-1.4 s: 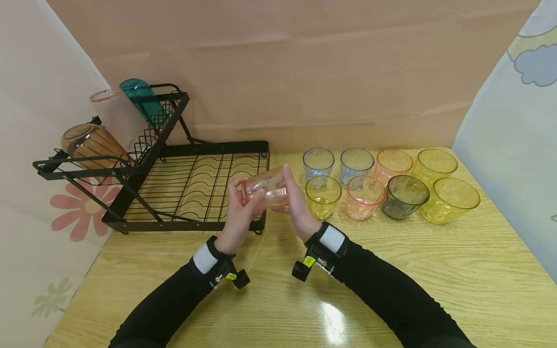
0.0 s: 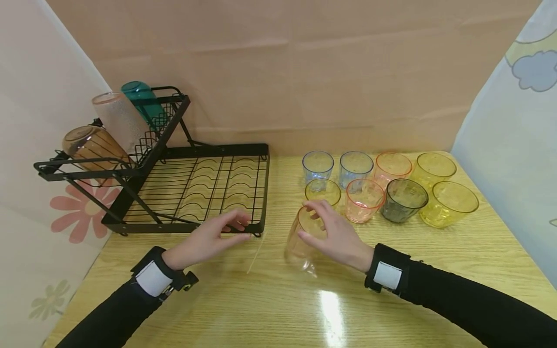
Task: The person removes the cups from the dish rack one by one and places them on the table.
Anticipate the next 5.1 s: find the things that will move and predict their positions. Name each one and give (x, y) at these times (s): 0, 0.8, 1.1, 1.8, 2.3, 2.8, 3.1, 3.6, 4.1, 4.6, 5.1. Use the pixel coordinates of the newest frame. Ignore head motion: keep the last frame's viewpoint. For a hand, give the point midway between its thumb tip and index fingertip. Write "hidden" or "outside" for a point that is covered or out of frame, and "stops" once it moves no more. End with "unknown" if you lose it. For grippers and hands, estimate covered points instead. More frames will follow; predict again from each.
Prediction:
clear pink cup: (306, 233) (317, 235) (319, 234) stops
amber brown cup: (97, 153) (97, 153) (97, 153) (97, 153) (97, 153) (97, 153) (97, 153) (97, 153) (104, 151) (100, 149) (92, 130)
left hand: (253, 231) (206, 217) (189, 205) (136, 146) (98, 112) (85, 105) (89, 108) (98, 117) (103, 139) (95, 129) (78, 107)
right hand: (305, 220) (310, 230) (312, 231) (321, 229) (323, 213) (311, 196) (300, 188) (278, 183) (256, 187) (235, 188) (221, 190)

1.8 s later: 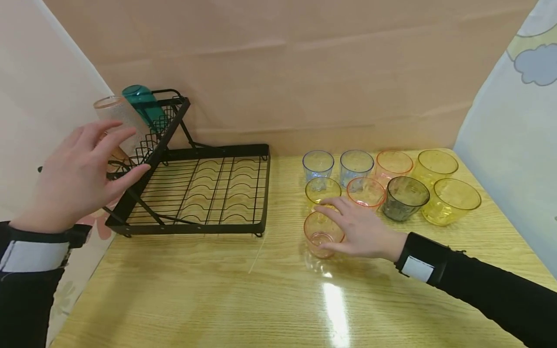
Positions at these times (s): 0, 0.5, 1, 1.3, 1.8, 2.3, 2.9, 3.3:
amber brown cup: (113, 160) (113, 160) (113, 160) (113, 160) (113, 160) (103, 155) (99, 152) (93, 133)
left hand: (136, 149) (99, 116) (86, 109) (90, 112) (100, 120) (105, 142) (96, 132) (80, 111)
right hand: (321, 228) (322, 212) (311, 196) (300, 188) (278, 182) (255, 188) (235, 189) (221, 190)

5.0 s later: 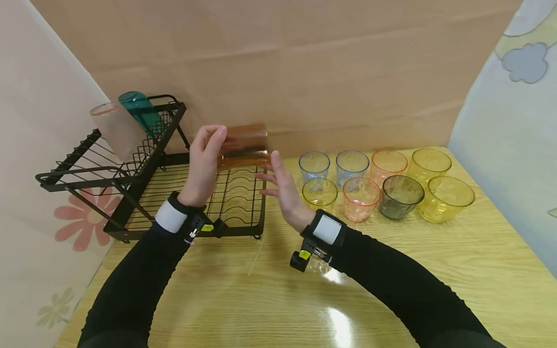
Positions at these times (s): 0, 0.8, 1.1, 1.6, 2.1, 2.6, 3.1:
amber brown cup: (243, 146) (285, 172) (293, 176) (329, 191) (364, 204) (368, 224) (366, 227)
left hand: (227, 128) (277, 157) (289, 163) (274, 182) (233, 172) (205, 150) (173, 120)
right hand: (273, 152) (304, 149) (316, 155) (346, 166) (364, 196) (361, 220) (357, 224)

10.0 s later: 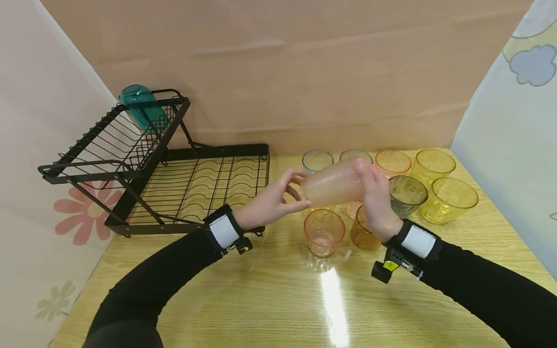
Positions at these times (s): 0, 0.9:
frosted pale pink cup: (334, 185) (447, 192)
left hand: (314, 190) (231, 156)
right hand: (363, 168) (474, 166)

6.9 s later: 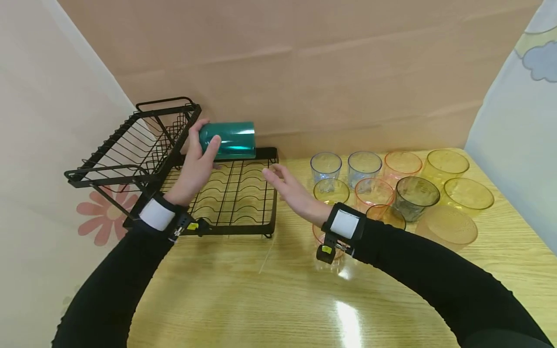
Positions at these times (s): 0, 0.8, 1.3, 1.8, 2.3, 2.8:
teal cup: (227, 141) (288, 181) (312, 187) (375, 184) (478, 178) (509, 212)
left hand: (215, 125) (280, 173) (307, 183) (300, 216) (276, 220) (258, 222)
right hand: (271, 168) (309, 162) (335, 169) (386, 163) (485, 158) (521, 190)

